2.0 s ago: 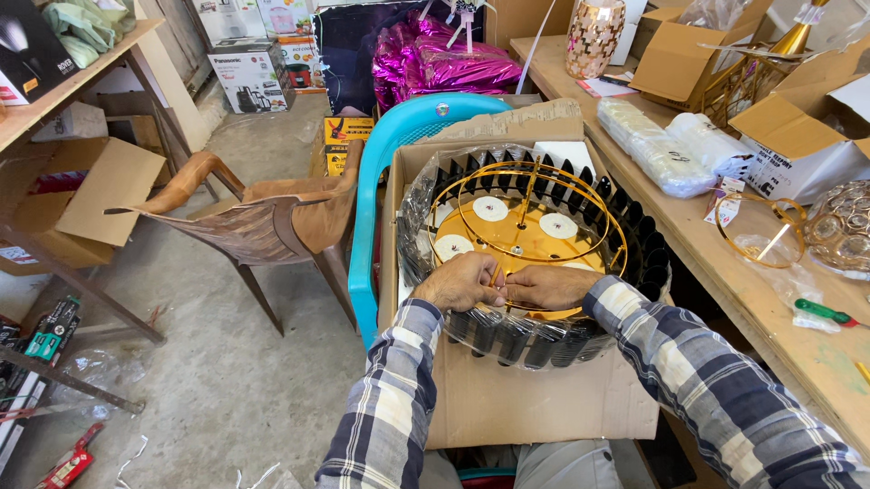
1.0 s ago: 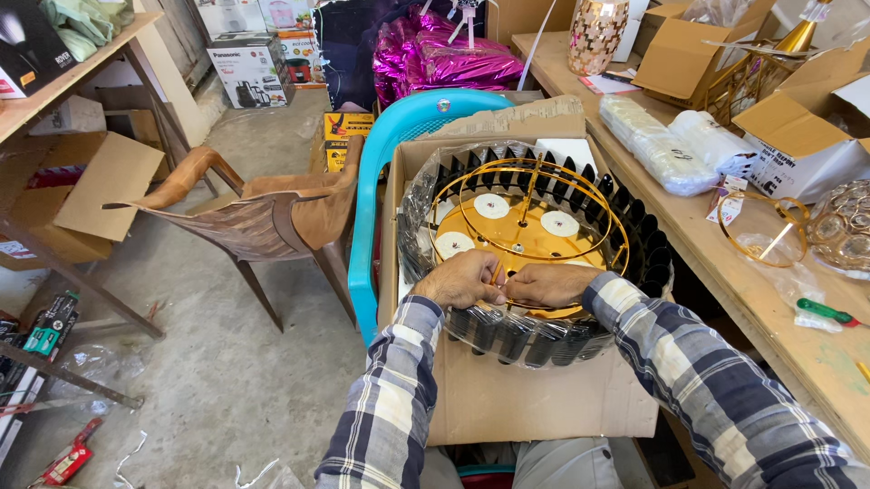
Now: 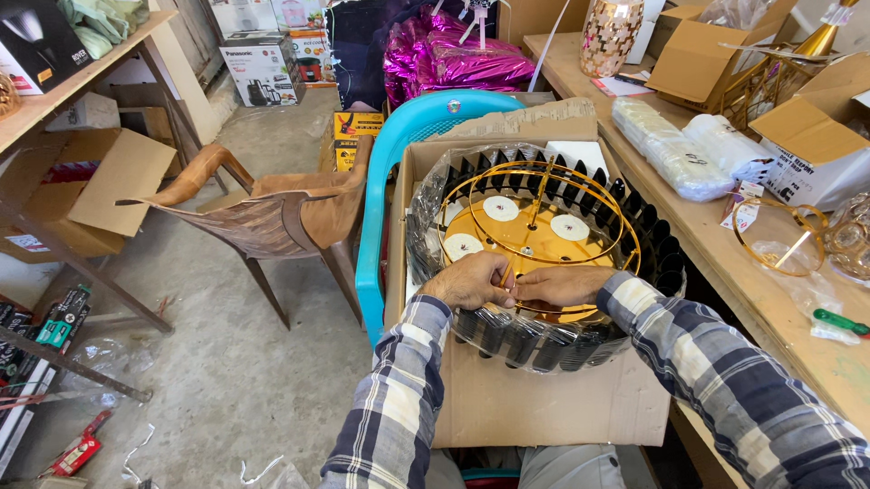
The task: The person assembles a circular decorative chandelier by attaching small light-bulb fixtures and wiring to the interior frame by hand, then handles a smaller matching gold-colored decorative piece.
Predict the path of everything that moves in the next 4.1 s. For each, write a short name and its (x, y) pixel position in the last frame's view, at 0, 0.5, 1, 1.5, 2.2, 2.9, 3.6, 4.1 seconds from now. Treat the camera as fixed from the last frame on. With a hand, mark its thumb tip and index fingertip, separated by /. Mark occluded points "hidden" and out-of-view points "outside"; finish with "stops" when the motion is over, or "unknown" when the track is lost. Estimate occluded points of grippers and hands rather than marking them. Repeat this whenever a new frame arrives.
green and red screwdriver: (844, 323) (844, 323) (844, 323) (844, 323) outside (582, 189) (529, 272) (531, 272)
left hand: (514, 307)/(508, 289) (513, 307)/(508, 290) (513, 302)/(511, 288) (499, 297)/(496, 292) (504, 299)/(501, 295) (518, 304)/(521, 291) stops
right hand: (509, 289)/(524, 307) (506, 294)/(534, 303) (664, 273)/(658, 273) outside outside (571, 207)/(590, 152) (522, 263)/(520, 254) (523, 265)/(518, 265)

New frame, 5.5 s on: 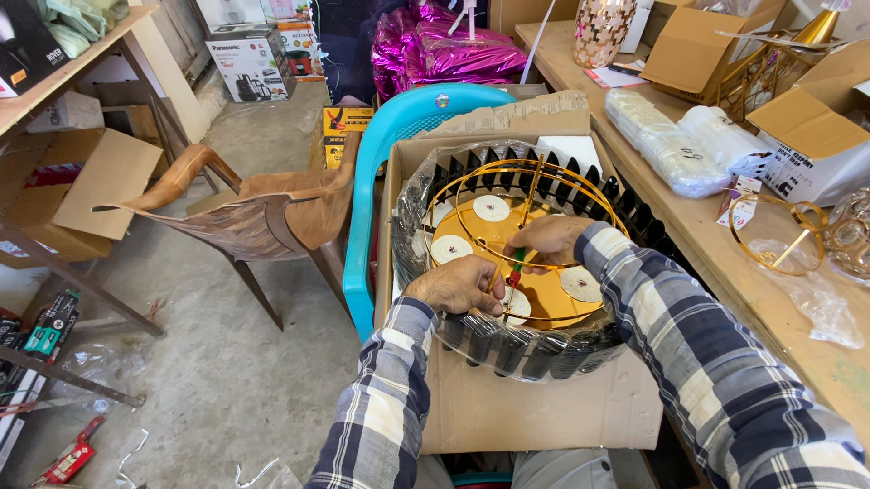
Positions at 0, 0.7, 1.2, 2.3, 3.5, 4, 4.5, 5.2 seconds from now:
left hand: (497, 313)/(499, 303) (497, 313)/(499, 303) (497, 313)/(499, 302) (491, 261)/(487, 256) (490, 232)/(483, 243) stops

